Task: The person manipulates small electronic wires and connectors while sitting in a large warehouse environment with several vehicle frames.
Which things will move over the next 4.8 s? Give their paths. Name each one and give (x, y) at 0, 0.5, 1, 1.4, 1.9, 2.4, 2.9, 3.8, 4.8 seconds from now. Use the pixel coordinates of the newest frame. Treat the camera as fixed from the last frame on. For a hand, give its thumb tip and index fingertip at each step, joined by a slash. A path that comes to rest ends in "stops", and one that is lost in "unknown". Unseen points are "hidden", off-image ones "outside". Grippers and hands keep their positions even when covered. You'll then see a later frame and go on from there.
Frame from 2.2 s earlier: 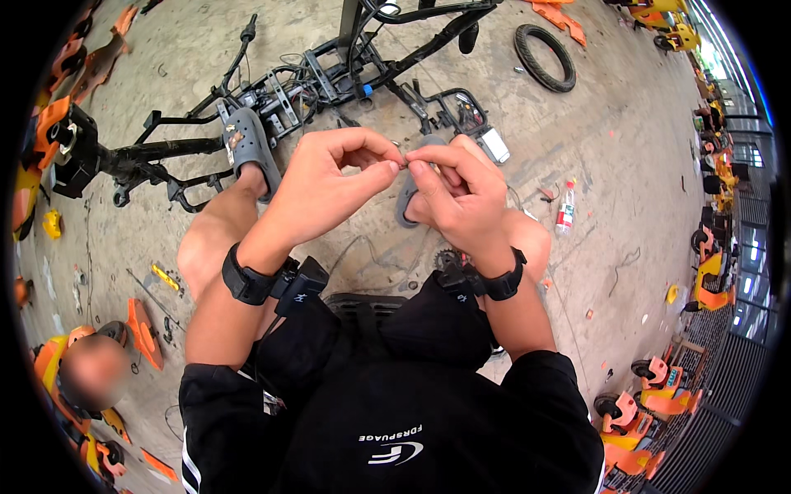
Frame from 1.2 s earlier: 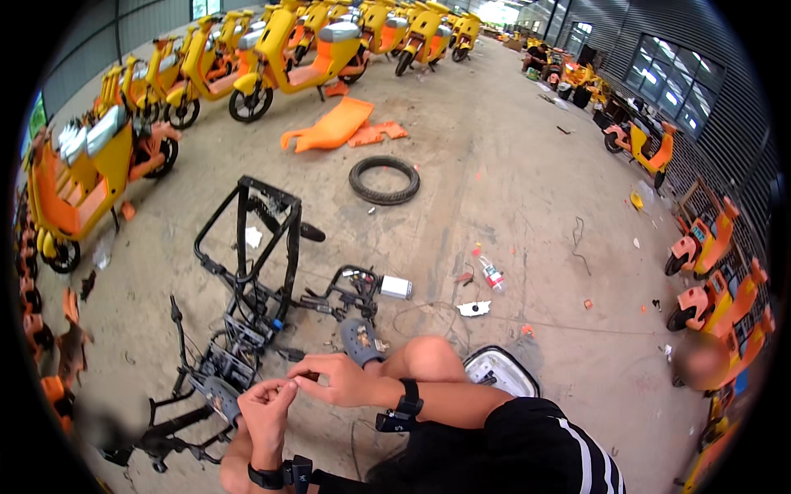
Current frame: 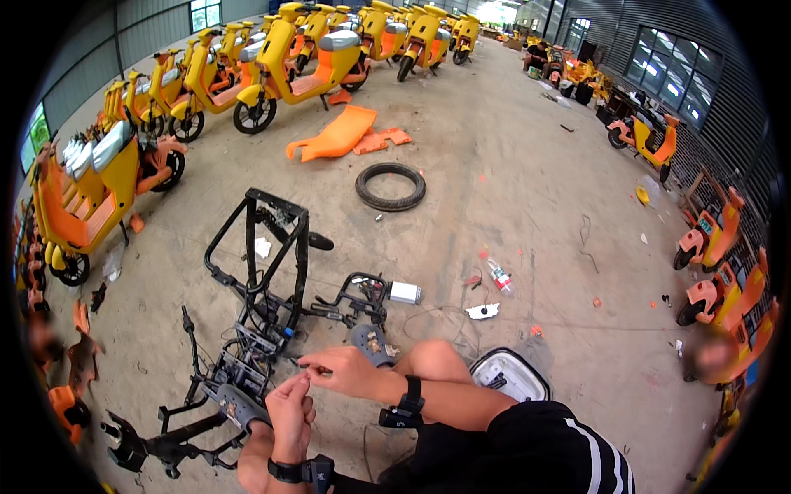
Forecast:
thin wire: (305, 370) (303, 374) (301, 380) (295, 379) (294, 384) (295, 386) (297, 386) (303, 381) (309, 391)
left hand: (304, 379)/(310, 374) (301, 381)/(308, 374) (299, 386)/(304, 379) (292, 384)/(298, 376) (292, 393)/(298, 385) (299, 390)/(303, 388) (297, 390)/(304, 390) (303, 388)/(307, 384) (310, 397)/(312, 386)
right hand: (312, 371)/(304, 361) (309, 374)/(303, 364) (306, 377)/(301, 368) (301, 376)/(296, 367) (300, 381)/(295, 375) (303, 384)/(295, 377) (304, 389)/(298, 381) (307, 379)/(300, 372) (314, 393)/(298, 373)

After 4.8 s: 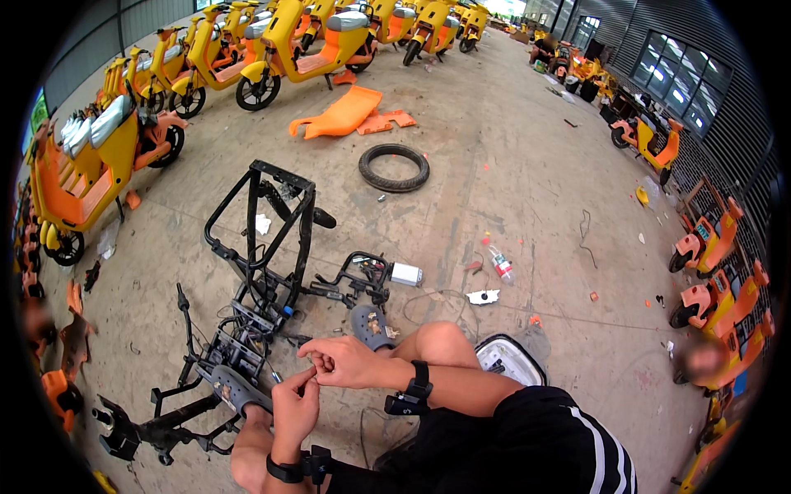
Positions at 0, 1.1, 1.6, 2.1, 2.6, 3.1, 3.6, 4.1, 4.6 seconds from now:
thin wire: (314, 373) (302, 370) (303, 369) (304, 365) (308, 365) (316, 356) (316, 357) stops
left hand: (314, 379)/(316, 368) (300, 374)/(301, 373) (302, 373)/(302, 373) (303, 370)/(304, 369) (305, 368)/(310, 366) (317, 363)/(321, 353) (319, 366)/(320, 355) stops
right hand: (319, 375)/(303, 353) (312, 372)/(306, 365) (312, 371)/(310, 365) (313, 366)/(310, 362) (314, 362)/(314, 354) (322, 356)/(312, 346) (321, 356)/(311, 343) (321, 356)/(313, 344) (325, 357)/(318, 341)

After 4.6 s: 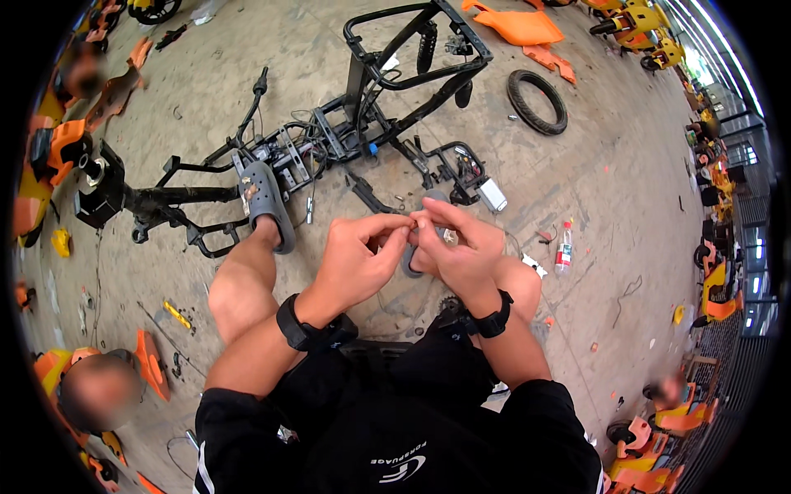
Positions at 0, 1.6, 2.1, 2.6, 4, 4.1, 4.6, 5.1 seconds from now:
thin wire: (413, 221) (405, 221) (410, 223) (404, 227) (395, 223) stops
left hand: (403, 229)/(412, 220) (399, 231)/(402, 226) (403, 231)/(410, 222) (396, 239)/(401, 230) (388, 231)/(395, 219) stops
right hand: (417, 222)/(427, 199) (411, 223)/(414, 206) (416, 220)/(417, 195) (411, 230)/(411, 212) (398, 232)/(392, 215) (400, 229)/(396, 216) (408, 224)/(410, 212) (405, 227)/(408, 218)

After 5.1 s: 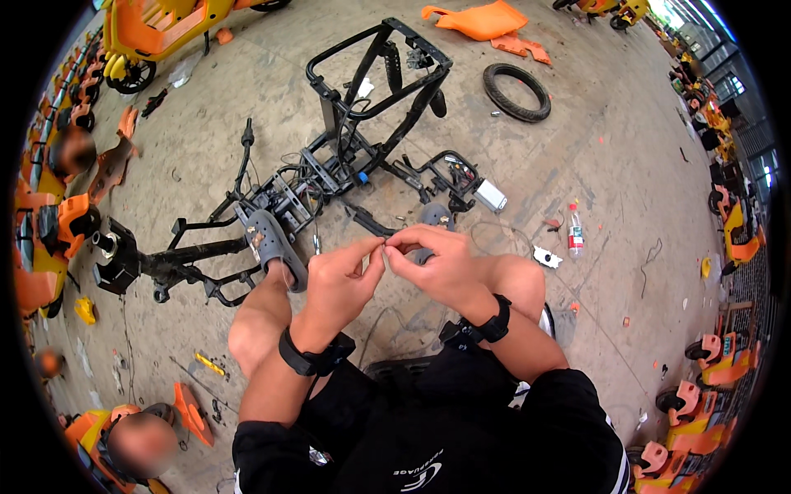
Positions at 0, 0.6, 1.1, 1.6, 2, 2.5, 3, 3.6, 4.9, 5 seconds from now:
thin wire: (383, 245) (391, 251) (388, 254) (385, 257) (387, 261) (400, 263) (398, 254) (389, 248) (379, 250) (375, 255)
left hand: (380, 253)/(381, 240) (382, 267)/(390, 252) (383, 261)/(387, 253) (379, 266)/(383, 259) (380, 269)/(388, 262) (387, 271)/(395, 260) (378, 259)/(383, 248) (379, 257)/(384, 247) (363, 255)/(366, 247) (372, 259)/(375, 253)
right hand: (392, 251)/(393, 241) (394, 257)/(400, 252) (396, 257)/(397, 248) (387, 261)/(389, 255) (389, 267)/(395, 263) (396, 266)/(402, 262) (408, 257)/(411, 254) (394, 259)/(392, 252) (393, 246)/(390, 246) (383, 257)/(379, 255)

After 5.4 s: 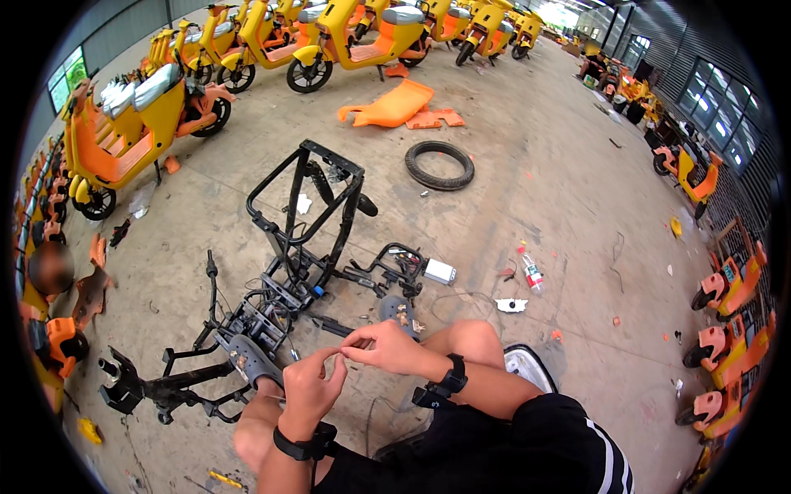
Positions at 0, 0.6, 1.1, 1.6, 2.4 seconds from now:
right hand: (345, 352)/(344, 348) (344, 353)/(342, 344) (345, 350)/(348, 341) (348, 355)/(354, 348) (359, 342)/(355, 328)

